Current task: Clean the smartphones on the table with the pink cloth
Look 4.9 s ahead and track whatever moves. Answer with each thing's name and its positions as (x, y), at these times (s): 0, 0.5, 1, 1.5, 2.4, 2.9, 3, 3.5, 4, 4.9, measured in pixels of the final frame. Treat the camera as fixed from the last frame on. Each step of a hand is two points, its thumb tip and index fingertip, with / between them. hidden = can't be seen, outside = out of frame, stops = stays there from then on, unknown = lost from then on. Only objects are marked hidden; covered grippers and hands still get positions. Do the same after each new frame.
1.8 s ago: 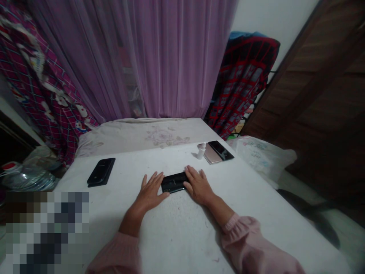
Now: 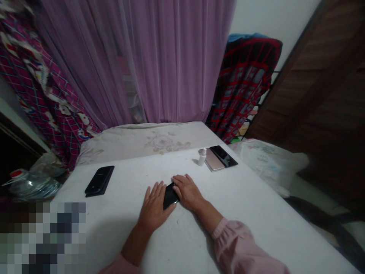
small pink cloth: (173, 180) (185, 181) (179, 175) (186, 184) (185, 181) (184, 181) (183, 178) (171, 179) (184, 178) (177, 177)
right hand: (175, 187)/(170, 179) (187, 193)/(182, 181) (181, 184)/(177, 175) (185, 205)/(181, 188) (182, 200)/(180, 185) (179, 198)/(180, 185) (180, 194)/(180, 182) (169, 192)/(168, 180) (183, 192)/(182, 178) (177, 189)/(174, 179)

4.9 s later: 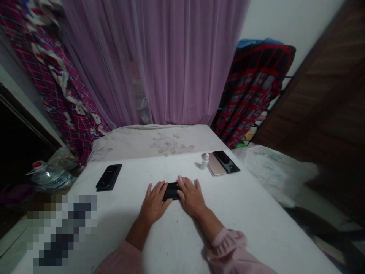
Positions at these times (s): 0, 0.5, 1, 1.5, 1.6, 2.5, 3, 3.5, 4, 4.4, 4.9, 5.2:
small pink cloth: (180, 180) (189, 190) (185, 180) (184, 179) (185, 182) (171, 182) (186, 180) (194, 196) (187, 195) (176, 197) (166, 198) (186, 195)
left hand: (170, 198)/(168, 184) (170, 199)/(168, 184) (170, 198)/(168, 184) (170, 198)/(167, 184) (170, 198)/(167, 184) (168, 198)/(165, 182) (171, 199)/(164, 180) (166, 201)/(165, 182) (162, 201)/(164, 186) (162, 201)/(164, 186) stops
right hand: (179, 191)/(177, 181) (184, 211)/(185, 193) (183, 193)/(183, 179) (182, 190)/(182, 178) (182, 195)/(182, 183) (168, 194)/(168, 182) (187, 190)/(183, 180) (199, 198)/(192, 188) (190, 198)/(185, 191) (178, 200)/(175, 193) (166, 203)/(165, 194) (187, 198)/(184, 192)

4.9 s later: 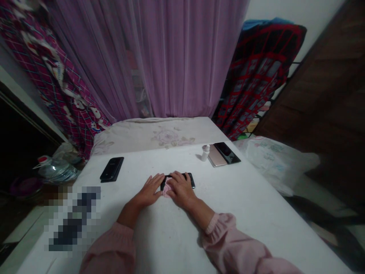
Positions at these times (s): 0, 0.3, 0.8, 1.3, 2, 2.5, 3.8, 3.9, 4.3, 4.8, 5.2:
small pink cloth: (168, 188) (186, 185) (190, 176) (183, 175) (185, 174) (169, 175) (185, 171) (185, 173) (183, 175) (188, 181) (180, 172)
right hand: (168, 192)/(166, 184) (187, 187)/(185, 182) (192, 176)/(186, 173) (175, 193)/(175, 179) (186, 181)/(183, 172) (166, 183)/(166, 172) (184, 180)/(185, 169) (183, 183)/(184, 171) (180, 185)/(181, 174) (180, 198)/(182, 184) (177, 182)/(179, 170)

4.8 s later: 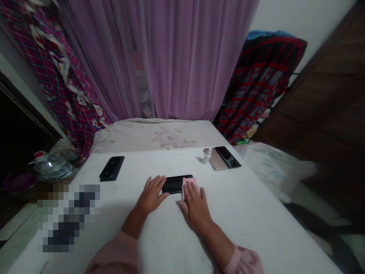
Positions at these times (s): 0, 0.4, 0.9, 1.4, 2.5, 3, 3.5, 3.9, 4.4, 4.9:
black smartphone: (177, 184) (174, 184) (175, 184) (176, 184) (176, 183) (177, 183) (169, 182) (169, 172) stops
small pink cloth: (189, 183) (181, 174) (184, 181) (181, 183) (187, 177) (188, 186) (176, 184) (174, 171) stops
right hand: (180, 201)/(182, 186) (178, 184)/(180, 172) (184, 189)/(179, 181) (181, 191)/(176, 182) (189, 181)/(182, 175) (192, 191)/(183, 186) (179, 188)/(172, 183) (176, 173)/(170, 170) (175, 171)/(168, 168) (176, 175)/(169, 171)

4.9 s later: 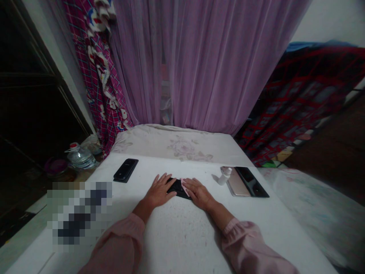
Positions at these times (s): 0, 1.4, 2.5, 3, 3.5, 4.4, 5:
right hand: (187, 190)/(180, 184) (188, 189)/(181, 182) (188, 192)/(180, 189) (187, 192)/(181, 188) (187, 196)/(180, 191) (184, 186)/(180, 184) (186, 187)/(181, 184)

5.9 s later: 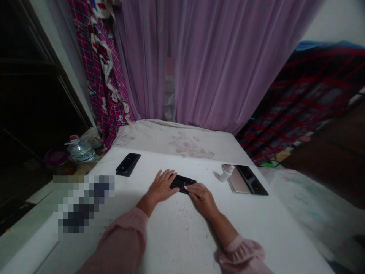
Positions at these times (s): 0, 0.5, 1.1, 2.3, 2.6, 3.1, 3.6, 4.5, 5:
small pink cloth: (187, 188) (186, 184) (189, 187) (185, 182) (183, 185) (184, 179) (184, 182) (184, 176) (180, 183)
right hand: (190, 191)/(184, 188) (188, 187)/(183, 185) (195, 191)/(192, 186) (188, 182)/(185, 183) (187, 185)/(185, 187) (188, 180)/(185, 179) (188, 181)/(185, 183) (188, 175)/(185, 176) (184, 184)/(181, 185)

